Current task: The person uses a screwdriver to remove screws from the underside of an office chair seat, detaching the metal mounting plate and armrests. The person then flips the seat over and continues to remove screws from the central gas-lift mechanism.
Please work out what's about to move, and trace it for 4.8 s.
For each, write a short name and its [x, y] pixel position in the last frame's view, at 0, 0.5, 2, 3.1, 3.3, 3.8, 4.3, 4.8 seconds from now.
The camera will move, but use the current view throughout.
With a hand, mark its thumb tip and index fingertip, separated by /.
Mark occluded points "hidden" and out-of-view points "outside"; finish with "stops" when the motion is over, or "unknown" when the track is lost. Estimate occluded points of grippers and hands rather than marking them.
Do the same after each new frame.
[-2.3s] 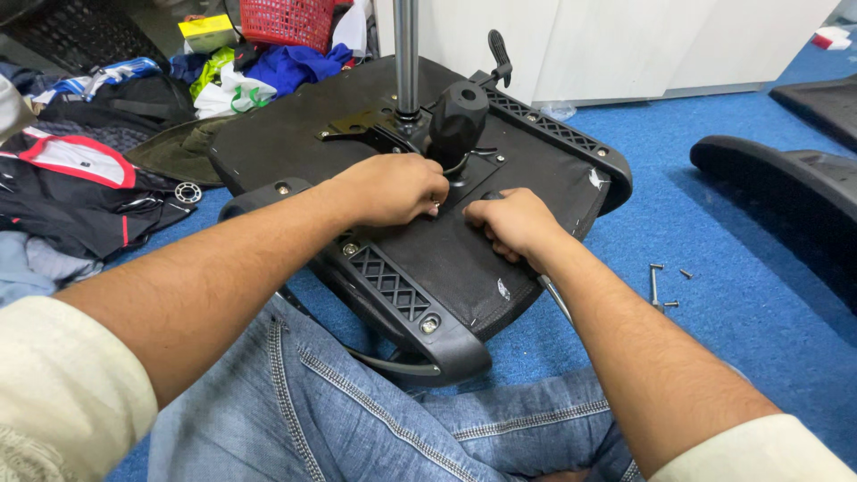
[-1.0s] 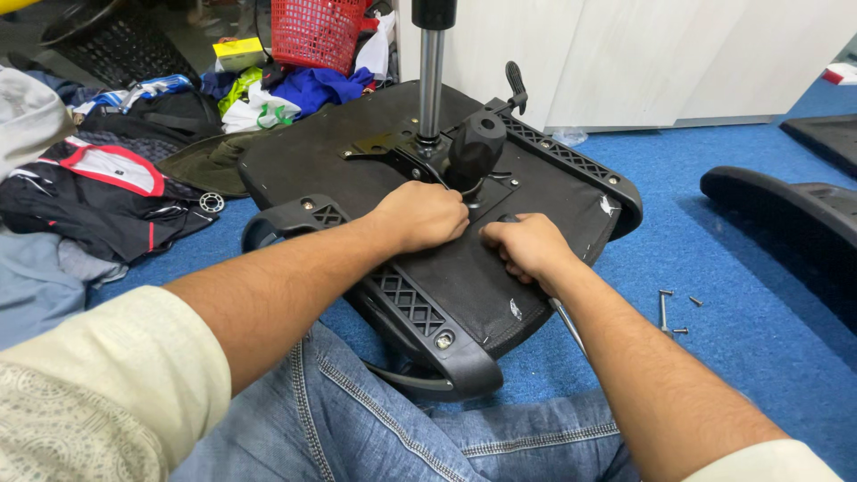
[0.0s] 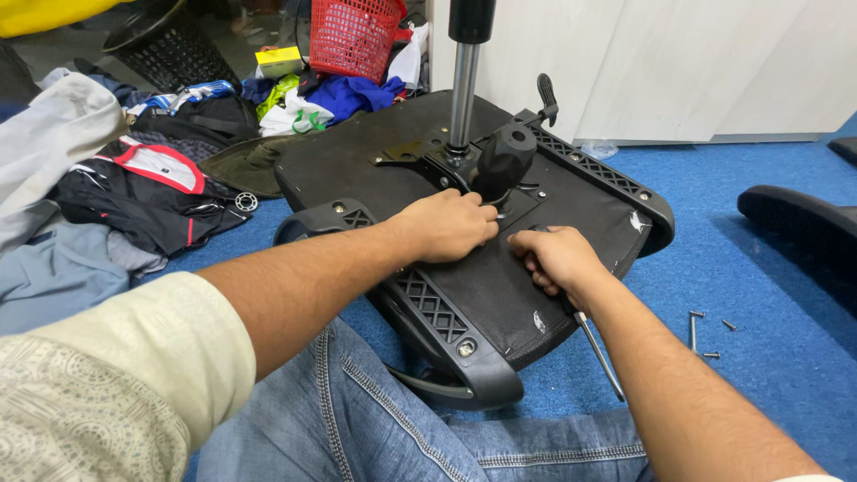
left hand: [482, 244]/[476, 237] [488, 224]/[467, 230] [499, 245]/[477, 229] [498, 232]/[473, 219] [473, 247]/[477, 232] [484, 240]/[467, 239] [494, 247]/[482, 224] [500, 192]/[486, 185]

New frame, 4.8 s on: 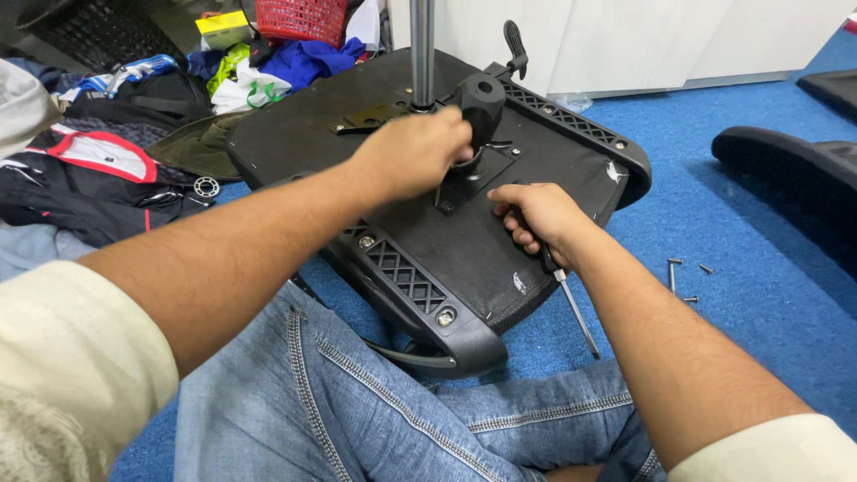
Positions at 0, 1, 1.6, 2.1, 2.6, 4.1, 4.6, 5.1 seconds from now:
black-handled screwdriver: [557, 272] [675, 286] [667, 318] [711, 299] [737, 325] [540, 243] [534, 232] [531, 238]
long silver screw: [439, 194] [615, 201] hidden hidden hidden hidden hidden hidden
short silver screw: [706, 269] [706, 269] [706, 269] hidden hidden [450, 199] [447, 205] [444, 209]
left hand: [466, 155]/[452, 149] [563, 200]/[542, 238] [653, 292]/[627, 301] [651, 331]/[636, 338] [653, 361]/[634, 369] [423, 206]/[429, 190] [440, 207]/[442, 201] [442, 204]/[444, 206]
right hand: [496, 196]/[503, 216] [620, 209]/[621, 216] [618, 279]/[626, 289] [698, 264]/[706, 272] [712, 276]/[714, 278] [461, 191]/[465, 186] [453, 203]/[458, 195] [453, 208]/[468, 196]

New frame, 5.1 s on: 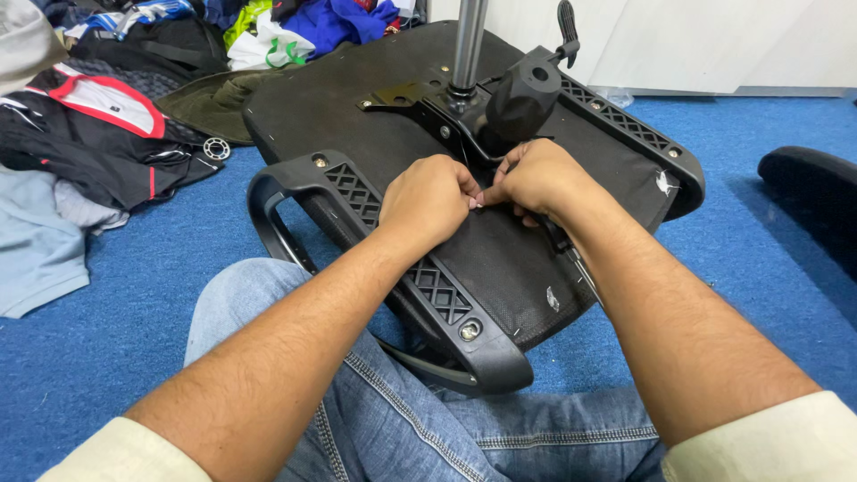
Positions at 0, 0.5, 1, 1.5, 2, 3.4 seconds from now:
black-handled screwdriver: [565, 246] [567, 247] [547, 144] [518, 117] [510, 123] [510, 125]
left hand: [476, 199]/[477, 201] [473, 199]/[477, 196] [506, 202]/[509, 179] [498, 165]/[505, 156] [498, 163]/[506, 154] [495, 174]/[501, 162]
right hand: [484, 203]/[501, 191] [498, 174]/[510, 177] [602, 23]/outside [511, 34]/outside [507, 36]/[516, 5] [517, 59]/[546, 41]

